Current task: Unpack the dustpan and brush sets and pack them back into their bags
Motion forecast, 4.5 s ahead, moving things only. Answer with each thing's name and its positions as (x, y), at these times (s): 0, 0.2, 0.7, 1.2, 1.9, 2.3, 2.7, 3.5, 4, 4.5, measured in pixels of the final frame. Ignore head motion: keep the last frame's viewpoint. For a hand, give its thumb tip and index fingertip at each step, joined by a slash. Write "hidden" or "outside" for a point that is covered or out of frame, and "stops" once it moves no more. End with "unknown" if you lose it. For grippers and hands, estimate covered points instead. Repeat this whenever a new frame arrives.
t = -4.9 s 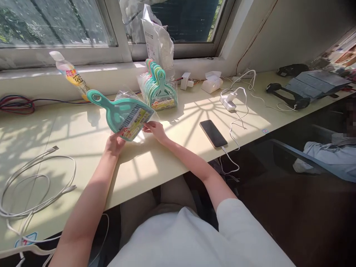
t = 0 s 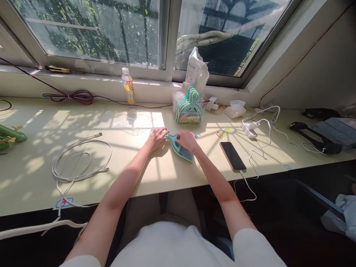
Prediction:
teal dustpan: (180, 147) (180, 147) (173, 139) (170, 128) (156, 124) (157, 122) (159, 123) (159, 129) (159, 130) (159, 123)
small teal hand brush: (183, 148) (182, 148) (174, 142) (170, 129) (157, 125) (158, 122) (160, 123) (159, 129) (159, 129) (160, 123)
colorful paper label card: (224, 132) (224, 132) (224, 132) (221, 130) (172, 122) (167, 123) (168, 125) (167, 128) (167, 129) (168, 125)
clear plastic bag: (132, 122) (132, 122) (132, 122) (132, 122) (132, 122) (132, 122) (132, 122) (131, 120) (134, 118) (147, 109)
left hand: (163, 139)/(168, 135) (164, 138)/(169, 139) (165, 129)/(165, 129) (167, 131)/(165, 128) (159, 128)/(154, 124) (161, 133)/(155, 122) (160, 132)/(156, 123) (137, 127)/(135, 126) (135, 127)/(139, 124) (140, 118)/(137, 115)
right hand: (177, 141)/(177, 141) (175, 140)/(176, 141) (172, 131)/(173, 132) (211, 135)/(212, 135) (161, 133)/(158, 132) (163, 135)/(157, 131) (170, 128)/(173, 123) (166, 132)/(166, 130) (164, 133)/(165, 131) (165, 131)/(167, 128)

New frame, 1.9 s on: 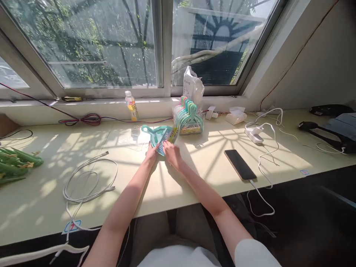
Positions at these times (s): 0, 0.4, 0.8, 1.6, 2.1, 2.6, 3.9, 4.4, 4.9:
teal dustpan: (159, 138) (160, 136) (161, 137) (162, 142) (162, 143) (161, 137) (165, 135) stops
small teal hand brush: (160, 139) (160, 136) (163, 136) (162, 142) (162, 143) (162, 136) (165, 135) stops
colorful paper label card: (173, 135) (169, 137) (170, 139) (169, 141) (169, 142) (170, 139) (172, 139) stops
clear plastic bag: (132, 137) (132, 137) (132, 137) (135, 137) (137, 134) (149, 125) (159, 129) (160, 130) (163, 129)
left hand: (161, 141)/(157, 138) (164, 146)/(157, 136) (163, 145)/(159, 137) (141, 142)/(139, 141) (139, 142)/(143, 139) (143, 133)/(140, 131) (159, 139)/(165, 140) (162, 139)/(167, 140) (156, 137)/(150, 133)
right hand: (164, 146)/(162, 145) (166, 148)/(160, 145) (173, 141)/(176, 135) (169, 145)/(169, 142) (167, 146)/(168, 143) (168, 144)/(170, 140) (170, 142)/(173, 138) stops

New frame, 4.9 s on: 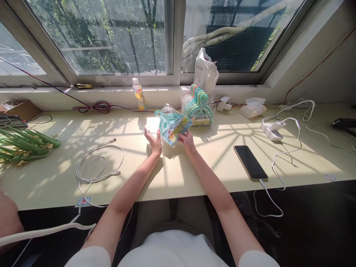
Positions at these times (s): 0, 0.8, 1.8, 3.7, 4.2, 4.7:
teal dustpan: (172, 127) (166, 129) (163, 136) (155, 126) (162, 130) (161, 132)
small teal hand brush: (173, 127) (167, 129) (165, 137) (155, 126) (162, 132) (161, 132)
colorful paper label card: (179, 131) (174, 132) (173, 135) (158, 131) (164, 138) (162, 138)
clear plastic bag: (167, 119) (162, 127) (161, 132) (156, 127) (162, 135) (161, 134)
left hand: (161, 128)/(155, 123) (166, 134)/(171, 131) (171, 130)/(175, 124) (151, 133)/(154, 131) (158, 139)/(160, 136) (157, 142)/(155, 139)
right hand: (176, 133)/(180, 130) (172, 137)/(174, 133) (171, 138)/(173, 135) (178, 136)/(172, 127) (174, 135)/(174, 137) (172, 135)/(172, 137)

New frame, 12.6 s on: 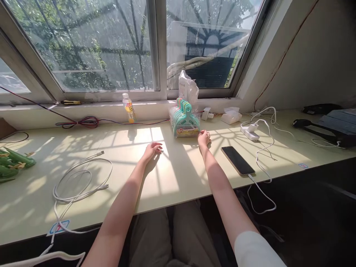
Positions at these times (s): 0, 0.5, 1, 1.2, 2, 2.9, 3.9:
teal dustpan: (187, 123) (175, 129) (162, 141) (160, 138) (165, 142) (167, 142) (160, 139)
small teal hand brush: (187, 125) (176, 132) (162, 142) (161, 140) (166, 142) (168, 142) (161, 139)
colorful paper label card: (188, 132) (178, 138) (165, 148) (164, 145) (172, 145) (177, 143) (211, 137)
clear plastic bag: (187, 127) (177, 135) (163, 146) (162, 143) (166, 142) (135, 143) (130, 143)
left hand: (160, 146)/(161, 145) (159, 139)/(163, 136) (157, 140)/(158, 138) (153, 138)/(154, 136) (148, 136)/(154, 137) (130, 142)/(125, 140) (151, 138)/(153, 139)
right hand: (200, 134)/(200, 133) (193, 132)/(193, 131) (171, 144)/(171, 142) (167, 144)/(172, 150) (172, 140)/(178, 137) (175, 139)/(179, 135) unknown

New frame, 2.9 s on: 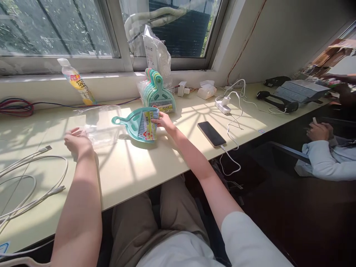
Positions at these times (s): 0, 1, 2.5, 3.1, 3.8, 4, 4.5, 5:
teal dustpan: (137, 125) (129, 122) (139, 134) (155, 138) (154, 143) (155, 143) (145, 135) (123, 119)
small teal hand brush: (140, 125) (130, 123) (172, 133) (155, 139) (156, 143) (157, 143) (148, 138) (125, 120)
colorful paper label card: (150, 125) (187, 115) (187, 115) (187, 115) (187, 115) (187, 115) (187, 115) hidden
clear plastic bag: (97, 131) (86, 132) stops
left hand: (88, 131)/(81, 128) (116, 122)/(120, 123) (121, 133)/(122, 137) (131, 133)/(133, 131) (133, 135)/(141, 133) (135, 138)/(143, 135) (144, 130)/(145, 127) (125, 125)/(126, 122)

